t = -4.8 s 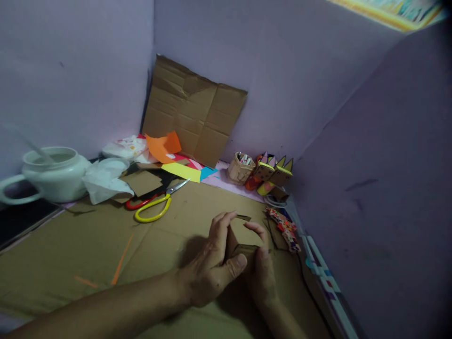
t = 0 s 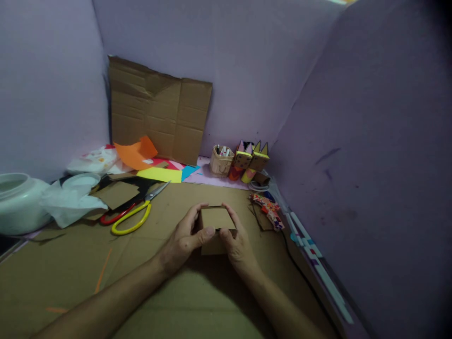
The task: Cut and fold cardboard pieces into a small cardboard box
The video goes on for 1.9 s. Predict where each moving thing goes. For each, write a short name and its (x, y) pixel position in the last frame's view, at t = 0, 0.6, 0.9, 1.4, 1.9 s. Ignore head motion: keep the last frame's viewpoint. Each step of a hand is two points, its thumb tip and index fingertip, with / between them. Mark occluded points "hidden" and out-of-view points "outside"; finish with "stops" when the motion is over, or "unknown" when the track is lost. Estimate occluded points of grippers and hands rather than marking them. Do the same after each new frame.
left hand: (213, 227)/(210, 206) (210, 240)/(209, 210) (206, 246)/(209, 210) (207, 243)/(207, 210) (205, 234)/(200, 202)
right hand: (220, 228)/(222, 204) (202, 253)/(212, 207) (202, 258)/(213, 207) (217, 244)/(224, 217) (222, 242)/(228, 240)

